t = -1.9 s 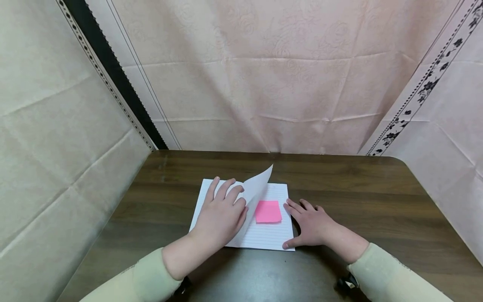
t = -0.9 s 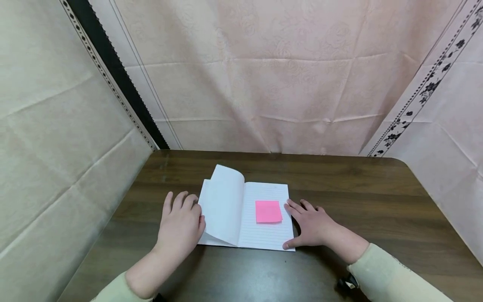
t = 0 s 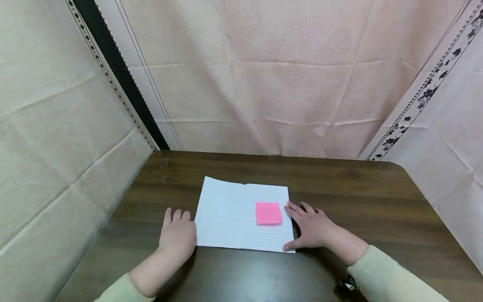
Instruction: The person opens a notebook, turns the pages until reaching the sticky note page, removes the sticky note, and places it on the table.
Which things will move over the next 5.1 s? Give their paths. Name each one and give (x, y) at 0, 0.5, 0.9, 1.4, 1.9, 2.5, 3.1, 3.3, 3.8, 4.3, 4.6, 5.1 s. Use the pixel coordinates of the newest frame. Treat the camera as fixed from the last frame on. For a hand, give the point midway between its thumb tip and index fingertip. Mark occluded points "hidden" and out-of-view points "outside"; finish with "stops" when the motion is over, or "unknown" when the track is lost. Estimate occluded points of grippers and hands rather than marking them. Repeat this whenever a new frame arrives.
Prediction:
left hand: (187, 236) (186, 234) (197, 228) (226, 215) (238, 203) (239, 204) unknown

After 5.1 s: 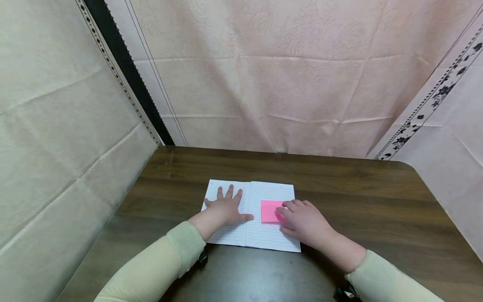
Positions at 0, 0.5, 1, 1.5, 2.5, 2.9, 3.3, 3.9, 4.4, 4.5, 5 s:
pink sticky note: (272, 211) (270, 210) (268, 209) (267, 206) (266, 193) (279, 188) (296, 194) (320, 200) stops
right hand: (278, 221) (274, 222) (274, 217) (273, 210) (270, 195) (283, 193) (299, 200) (321, 206) (323, 210) (324, 210) (324, 214)

